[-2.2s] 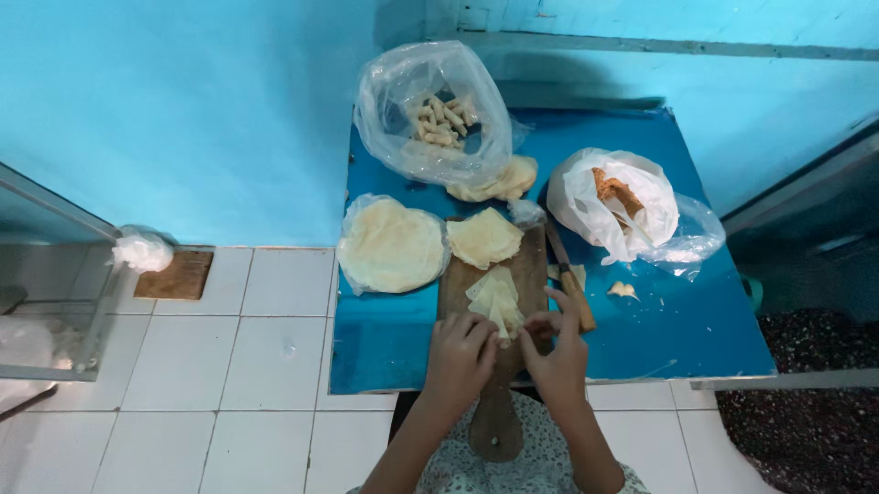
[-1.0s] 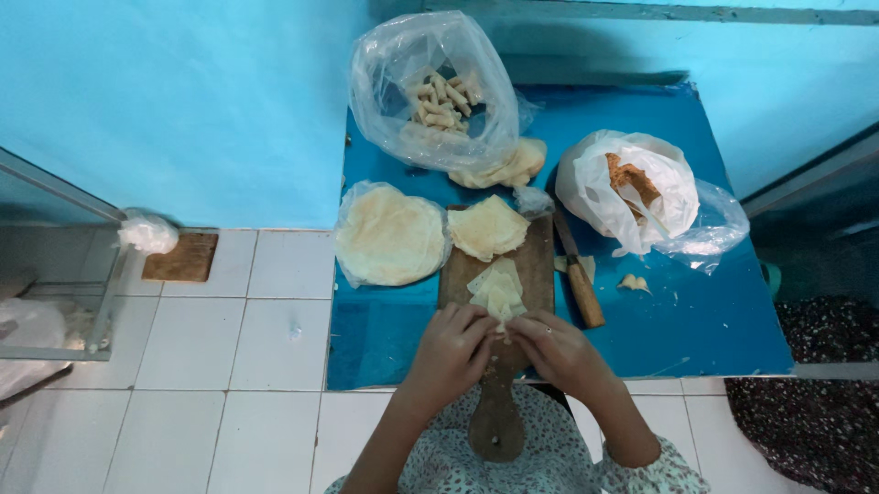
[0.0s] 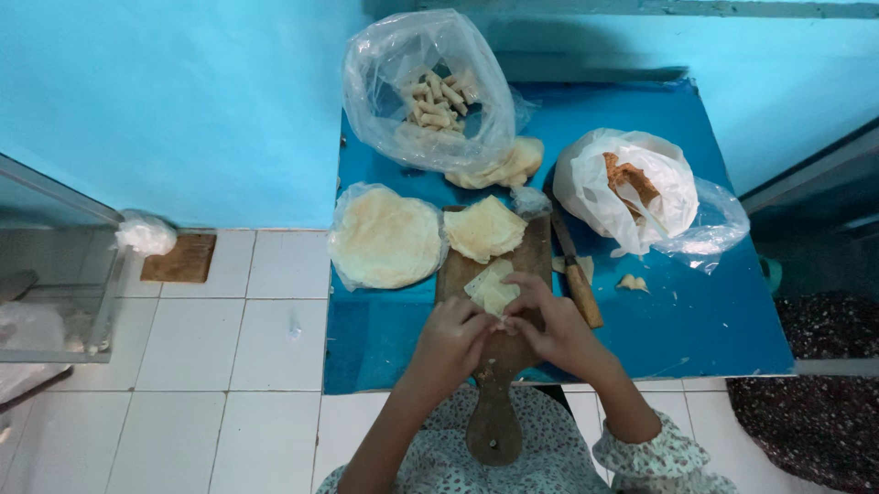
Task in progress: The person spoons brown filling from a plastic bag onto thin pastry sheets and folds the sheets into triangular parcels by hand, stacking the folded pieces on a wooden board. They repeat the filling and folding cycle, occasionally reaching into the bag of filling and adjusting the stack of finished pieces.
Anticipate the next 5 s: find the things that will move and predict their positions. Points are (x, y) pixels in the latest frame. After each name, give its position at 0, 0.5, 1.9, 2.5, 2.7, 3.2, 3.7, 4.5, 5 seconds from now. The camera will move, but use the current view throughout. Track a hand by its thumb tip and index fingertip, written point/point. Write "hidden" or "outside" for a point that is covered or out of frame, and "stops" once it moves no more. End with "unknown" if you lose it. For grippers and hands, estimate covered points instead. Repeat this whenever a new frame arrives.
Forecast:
small white plastic spoon: (648, 217) (648, 217) (648, 217) (648, 217) (648, 217) (648, 217) (648, 217) (662, 208) (673, 203)
thin pastry wrapper with filling: (496, 301) (496, 293) (505, 283) (507, 275) (504, 274) (505, 273) (521, 271) (463, 76) hidden
left hand: (490, 331)/(493, 325) (489, 314)/(488, 309) (494, 302)/(496, 298) (493, 290)/(498, 277) (498, 304)/(502, 292) (496, 287)/(498, 283) (518, 297)/(521, 281) (474, 111)/(474, 66) (497, 308)/(500, 286)
right hand: (511, 322)/(509, 278) (512, 320)/(509, 281) (517, 300)/(512, 245) (519, 303)/(511, 277) (520, 295)/(510, 256) (516, 291)/(508, 255) (530, 294)/(542, 232) (673, 221)/(709, 192) (702, 213)/(728, 185)

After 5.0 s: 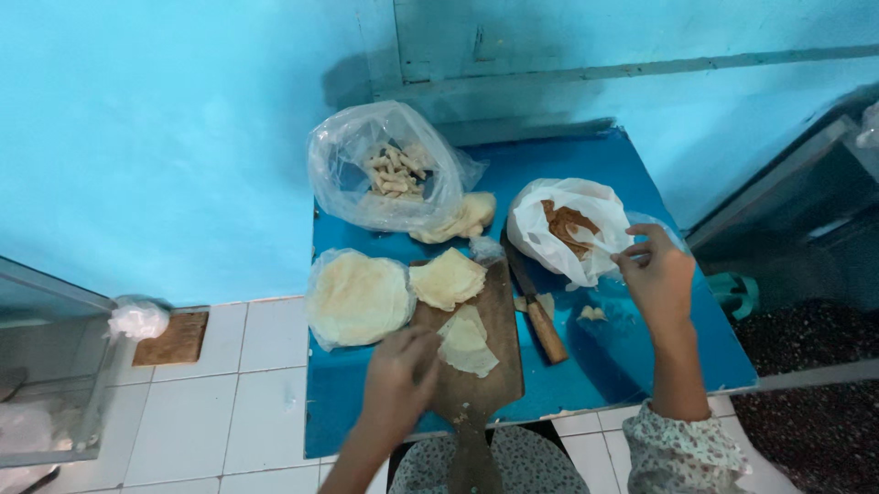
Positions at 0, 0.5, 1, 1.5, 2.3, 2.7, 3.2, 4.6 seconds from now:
small white plastic spoon: (602, 247) (597, 232) (605, 236) (621, 242) (501, 354) (497, 361) (607, 252) (499, 357)
left hand: (436, 359)/(437, 339) (461, 380)/(447, 361) (462, 374)/(449, 356) (461, 377)/(450, 357) (445, 357)/(436, 346) (440, 348)/(440, 335) (437, 347)/(433, 346) (440, 349)/(434, 333)
right hand: (615, 256)/(630, 231) (601, 236)/(619, 211) (622, 238)/(646, 221) (641, 246)/(664, 227) (525, 361)/(540, 334) (524, 370)/(540, 348) (625, 245)/(653, 222) (528, 364)/(547, 341)

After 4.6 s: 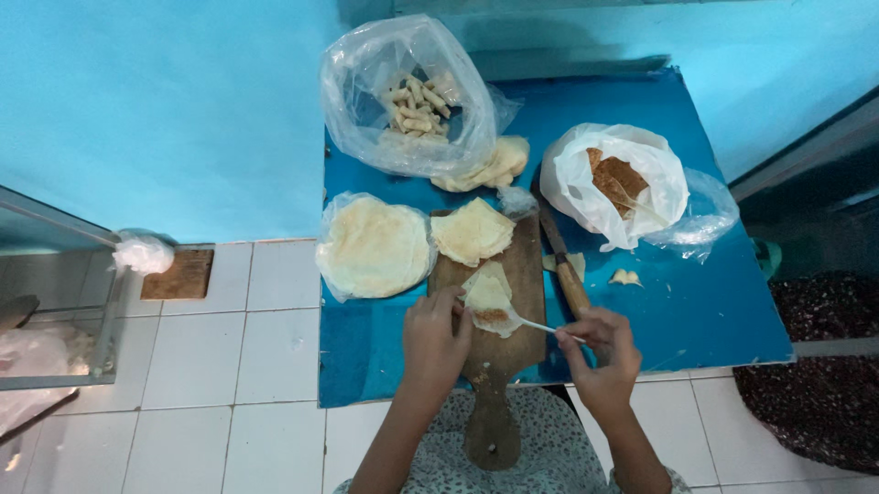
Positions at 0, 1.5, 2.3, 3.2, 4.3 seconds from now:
small white plastic spoon: (530, 322) (645, 208) stops
left hand: (469, 313)/(463, 295) (462, 317)/(456, 314) (467, 321)/(467, 317) stops
right hand: (563, 333)/(587, 310) (500, 330)/(517, 291) (505, 318)/(504, 303) (495, 318)/(531, 279) (484, 341)/(509, 305)

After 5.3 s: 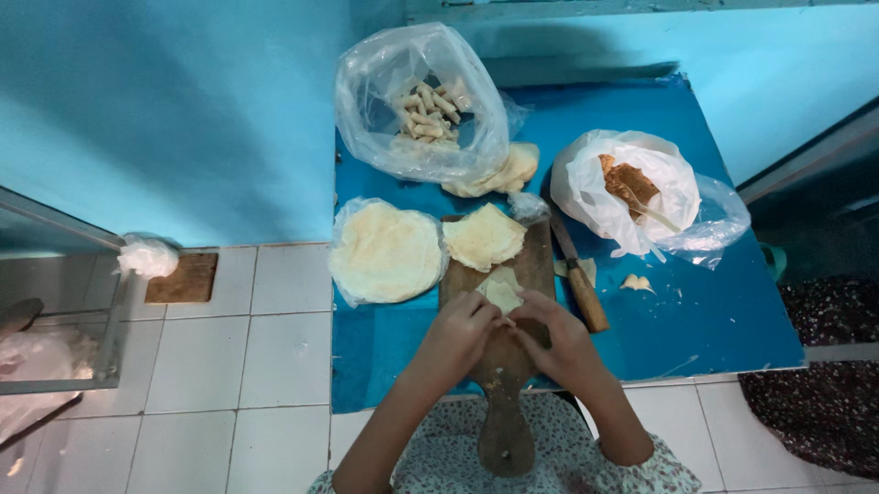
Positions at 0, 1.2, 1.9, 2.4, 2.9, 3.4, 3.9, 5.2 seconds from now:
thin pastry wrapper with filling: (503, 303) (506, 293) (506, 296) (504, 296) (506, 292) (506, 287) (507, 280) (510, 272)
left hand: (496, 326)/(496, 321) (499, 318)/(500, 310) (503, 320)/(500, 312) (495, 315)/(500, 304) (498, 312)/(499, 308) (496, 301)/(495, 297) (495, 300)/(499, 294) (497, 292)/(503, 277)
right hand: (516, 334)/(522, 293) (520, 315)/(525, 276) (525, 307)/(542, 274) (518, 324)/(519, 293) (514, 309)/(531, 266) (523, 311)/(521, 289) (519, 294)/(521, 279) (518, 283)/(532, 239)

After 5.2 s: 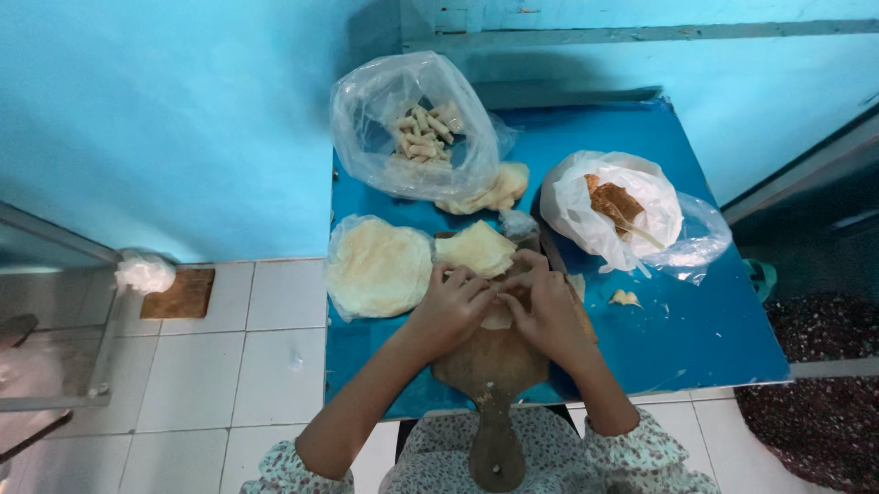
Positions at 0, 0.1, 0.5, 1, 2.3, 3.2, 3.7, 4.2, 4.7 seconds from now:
thin pastry wrapper with filling: (497, 288) (501, 288) (496, 310) (424, 138) hidden hidden hidden hidden hidden
thin triangular pastry sheet: hidden hidden hidden hidden hidden hidden hidden (474, 240) (511, 331)
left hand: (485, 308)/(490, 294) (487, 308)/(496, 290) (496, 314)/(502, 298) (443, 172)/(437, 144) (484, 325)/(483, 311) (468, 260)/(457, 243) (469, 252)/(458, 230) (482, 245)/(474, 240) (507, 352)/(503, 331)
right hand: (505, 299)/(517, 257) (507, 296)/(519, 253) (505, 307)/(528, 261) (536, 334)/(570, 289) (512, 318)/(532, 278) (525, 315)/(543, 287) (526, 321)/(541, 295) (533, 322)/(547, 300) (517, 359)/(556, 321)

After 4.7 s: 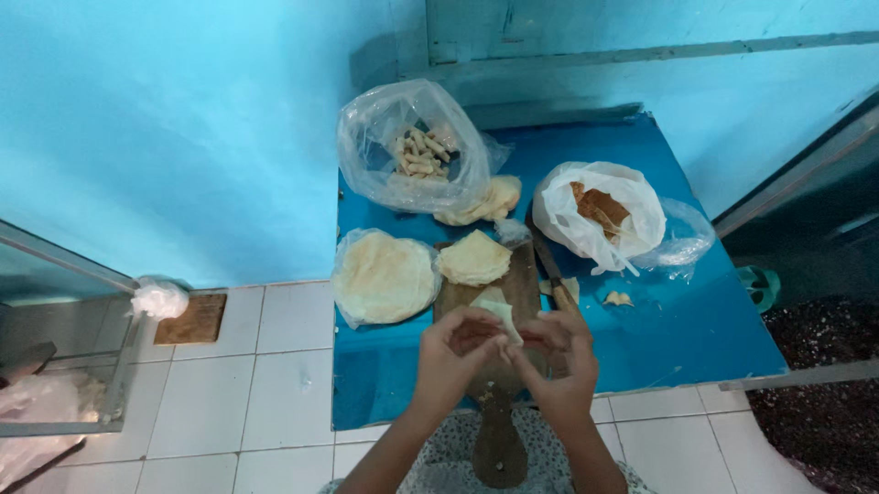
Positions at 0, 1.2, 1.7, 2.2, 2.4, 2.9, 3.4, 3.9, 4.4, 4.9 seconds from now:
thin triangular pastry sheet: (504, 322) (483, 344) (488, 334) (488, 333) (488, 333) (488, 333) (488, 333) (488, 333) (488, 333) hidden
thin triangular pastry sheet: hidden (492, 379) (492, 379) (492, 379) (493, 375) (499, 390) (488, 355) (489, 363) stops
thin triangular pastry sheet: hidden hidden hidden hidden hidden hidden (469, 256) (481, 251) (487, 251) (499, 345)
left hand: (501, 342)/(497, 322) (465, 341)/(456, 329) (469, 334)/(470, 320) (472, 350)/(456, 339) (483, 378)/(458, 363) (484, 396)/(473, 391) (469, 360)/(460, 347) (482, 280)/(479, 272) (480, 262)/(474, 259) (493, 340)/(498, 331)
right hand: (511, 349)/(546, 311) (504, 349)/(525, 299) (499, 333)/(517, 296) (514, 349)/(537, 309) (514, 365)/(527, 324) (525, 393)/(535, 344) (516, 362)/(530, 325) (531, 357)/(551, 325) (543, 362)/(562, 329) (520, 353)/(529, 298)

